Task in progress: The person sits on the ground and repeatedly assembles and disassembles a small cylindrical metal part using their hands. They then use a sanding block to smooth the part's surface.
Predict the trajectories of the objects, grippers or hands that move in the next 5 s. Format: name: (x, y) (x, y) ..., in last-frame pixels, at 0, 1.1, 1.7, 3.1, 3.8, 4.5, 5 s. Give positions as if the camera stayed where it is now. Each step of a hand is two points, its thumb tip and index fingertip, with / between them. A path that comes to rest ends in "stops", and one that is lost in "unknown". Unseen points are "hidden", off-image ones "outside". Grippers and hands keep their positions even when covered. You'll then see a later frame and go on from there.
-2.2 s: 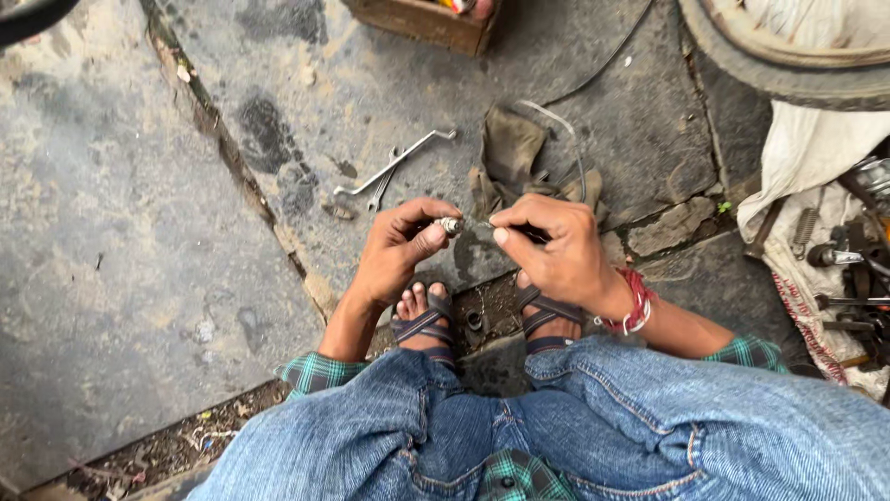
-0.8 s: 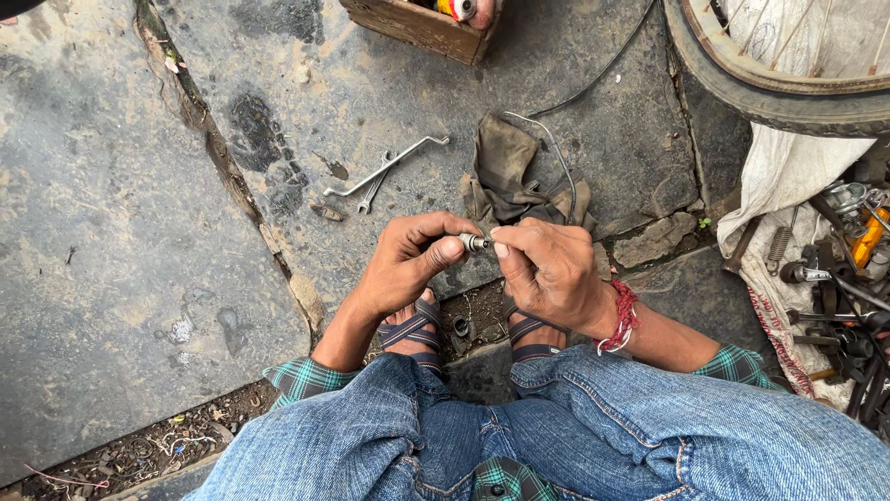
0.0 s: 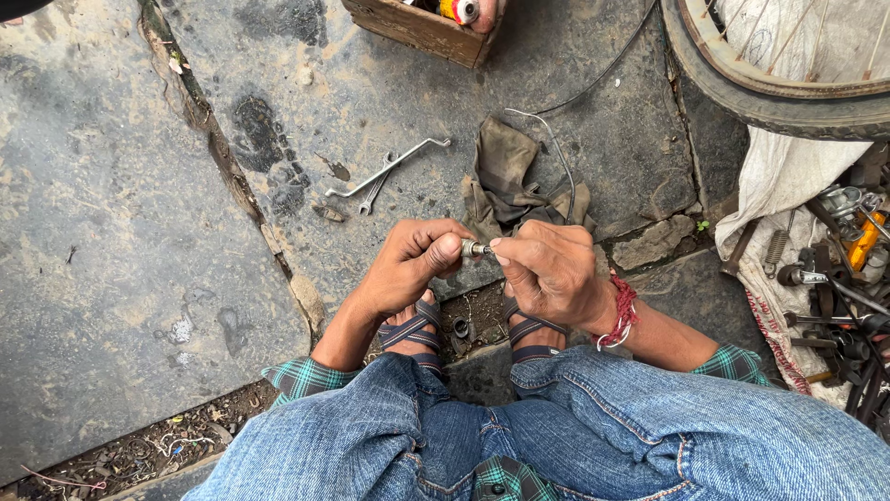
left hand: (458, 241)/(475, 256) (462, 240)/(467, 276) (464, 246)/(469, 281) (469, 260)/(467, 245) (472, 262)/(470, 239) (474, 262)/(472, 253) (472, 254)/(470, 246)
right hand: (496, 252)/(498, 243) (500, 248)/(506, 241) (498, 268)/(500, 257) (500, 268)/(502, 257) (503, 259)/(507, 252) (502, 261)/(507, 250) (504, 272)/(507, 256)

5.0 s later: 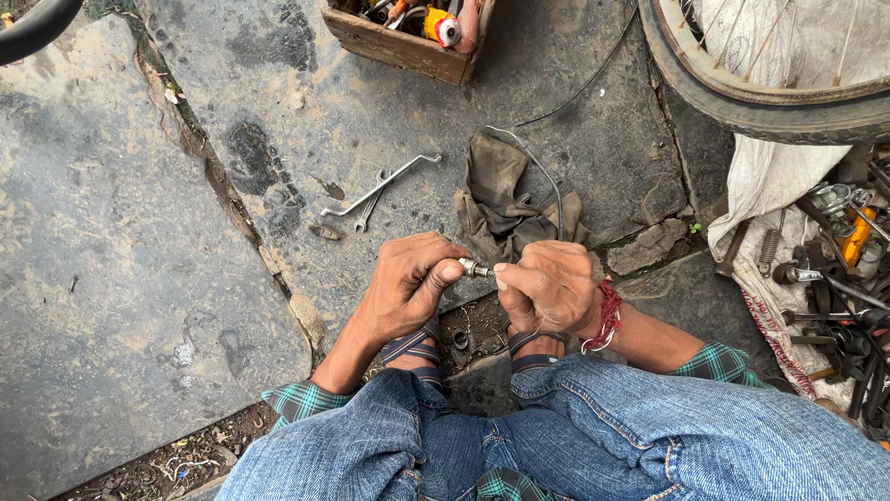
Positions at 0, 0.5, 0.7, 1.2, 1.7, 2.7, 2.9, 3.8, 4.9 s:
spark plug: (473, 267) (471, 279) (469, 285) (456, 247) (455, 280) (453, 240) (463, 249) (464, 244) (465, 237)
left hand: (467, 267)/(465, 259) (459, 264)/(456, 288) (462, 265)/(444, 294) (458, 251)/(448, 241) (456, 259)/(458, 290) (451, 240)/(457, 242) (454, 247)/(460, 270) (464, 257)/(460, 246) (468, 250)/(460, 240)
right hand: (499, 283)/(501, 268) (494, 295)/(493, 277) (498, 297)/(490, 282) (483, 254)/(483, 246) (484, 284)/(479, 274) (489, 243)/(483, 235) (487, 245)/(483, 236) (490, 240)/(485, 231) (492, 235)/(484, 230)

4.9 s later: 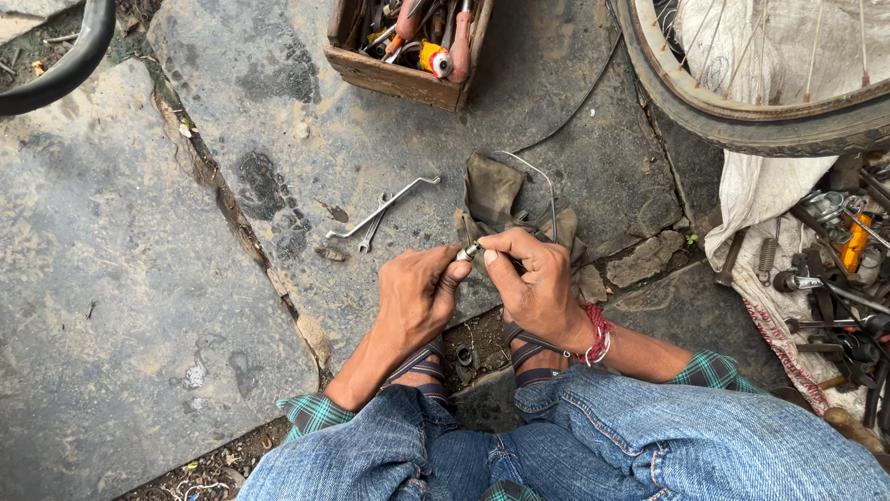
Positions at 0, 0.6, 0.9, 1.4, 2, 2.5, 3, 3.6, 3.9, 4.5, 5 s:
left hand: (468, 266)/(460, 257) (468, 258)/(450, 246) (456, 257)/(446, 243) (453, 262)/(459, 284) (464, 256)/(449, 244) (446, 254)/(465, 289) (467, 253)/(445, 244) (466, 260)/(452, 257) (465, 257)/(450, 248) (471, 262)/(446, 251) (450, 249)/(465, 288)

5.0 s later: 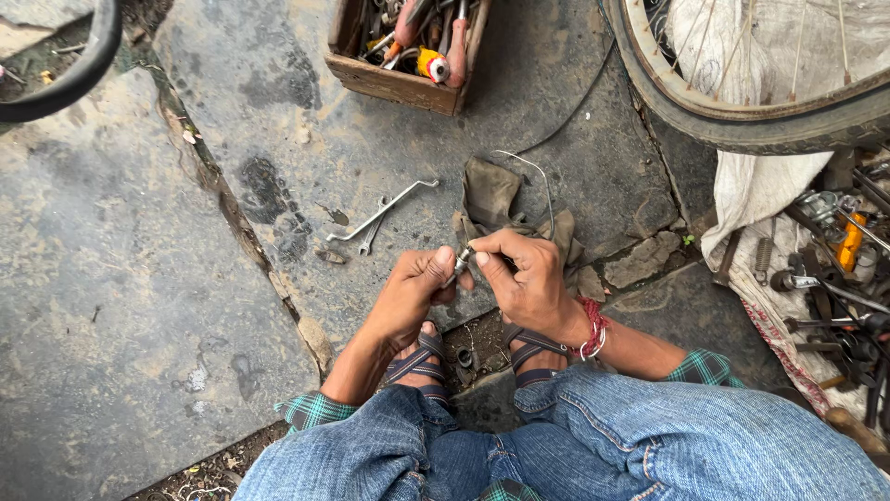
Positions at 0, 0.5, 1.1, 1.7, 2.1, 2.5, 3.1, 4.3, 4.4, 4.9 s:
spark plug: (460, 260) (451, 249) (455, 247) (449, 247) (464, 247) (459, 247) (459, 260) (454, 253) (435, 252) (364, 290)
thin bent metal wire: (544, 174) (547, 177) (549, 173) (547, 178) (548, 173) (549, 173) (548, 164) (551, 178) (551, 188) (573, 165)
left hand: (449, 249)/(465, 289) (462, 258)/(444, 249) (468, 258)/(450, 251) (463, 256)/(444, 245) (460, 252)/(458, 268) (457, 256)/(456, 260) (448, 249)/(459, 286) (453, 258)/(448, 267) (438, 251)/(427, 246) (376, 286)/(363, 279)
right hand: (479, 252)/(476, 246) (479, 250)/(475, 242) (481, 244)/(476, 237) (478, 247)/(473, 242) (479, 245)/(476, 239) (477, 249)/(474, 241) (475, 251)/(472, 242) (477, 255)/(474, 251) (478, 265)/(473, 264) (495, 259)/(490, 249)

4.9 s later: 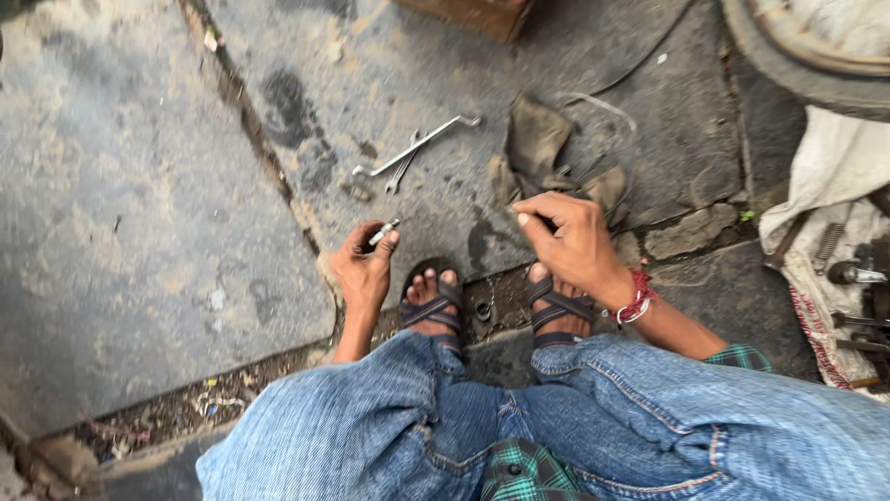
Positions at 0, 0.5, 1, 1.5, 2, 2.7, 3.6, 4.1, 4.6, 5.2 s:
spark plug: (384, 231) (376, 246) (374, 235) (367, 232) (365, 239) (376, 243) (395, 245) (406, 246) (433, 225) (457, 193)
thin bent metal wire: (630, 122) (629, 123) (627, 124) (624, 120) (622, 125) (622, 118) (620, 124) (620, 44) (605, 8) (605, 8)
dirty olive rag: (547, 160) (547, 160) (547, 160) (547, 160) (547, 160) (547, 160) (547, 160) (547, 160) (547, 160) (548, 188)
left hand: (396, 229)/(383, 220) (385, 237)/(374, 230) (373, 227)/(371, 229) (368, 225)/(362, 226) (363, 233)/(357, 231) (369, 239)/(365, 238) (389, 242)/(387, 241) (396, 238)/(401, 240) (416, 214)/(422, 219) (448, 194)/(466, 210)
right hand: (525, 218)/(521, 205) (522, 230)/(515, 225) (519, 232)/(514, 231) (514, 232)/(509, 228) (512, 233)/(508, 215) (510, 232)/(512, 233) (514, 235)/(514, 232) (548, 181)/(548, 169) (630, 131)/(629, 111) (570, 190)/(591, 191)

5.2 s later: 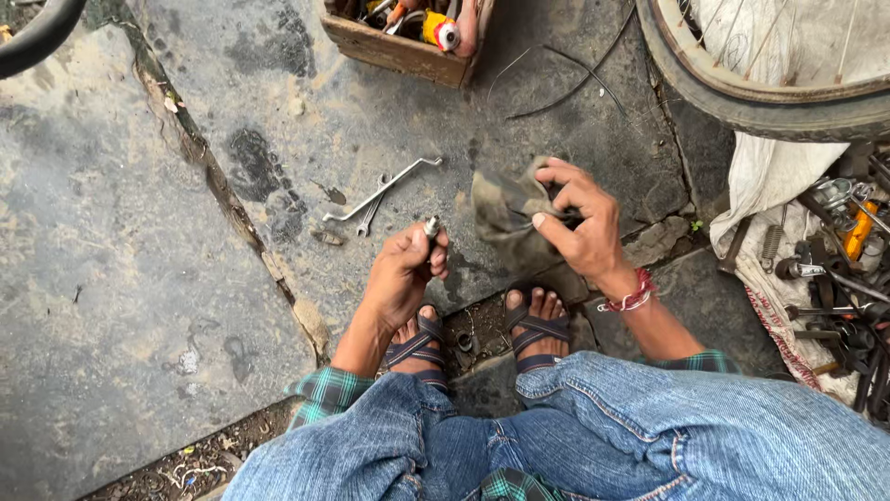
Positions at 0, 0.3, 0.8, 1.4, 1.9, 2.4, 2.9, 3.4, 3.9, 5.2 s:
spark plug: (431, 228) (465, 252) (432, 233) (445, 161) (429, 130) (341, 171) (402, 226) (471, 191) (487, 219) (465, 220)
dirty olive rag: (517, 216) (489, 254) (545, 203) stops
wooden toolbox with tools: (406, 36) (406, 36) (406, 36) (406, 36) outside outside (412, 5) stops
reddish sandpaper piece: hidden hidden hidden outside outside outside (536, 21) (504, 180) (510, 192) (508, 230)
left hand: (422, 230)/(441, 244) (470, 249)/(462, 264) (431, 232)/(438, 251) (436, 165)/(428, 169) (423, 130)/(414, 127) (328, 179)/(322, 178) (394, 234)/(399, 229) (461, 200)/(480, 200) (485, 228)/(489, 213) (462, 239)/(478, 255)
right hand: (538, 215)/(558, 214) (481, 237)/(486, 230) (524, 150)/(534, 110) outside outside outside (560, 17)/outside (530, 183)/(535, 164) (565, 185)/(537, 164) (530, 230)/(518, 197)

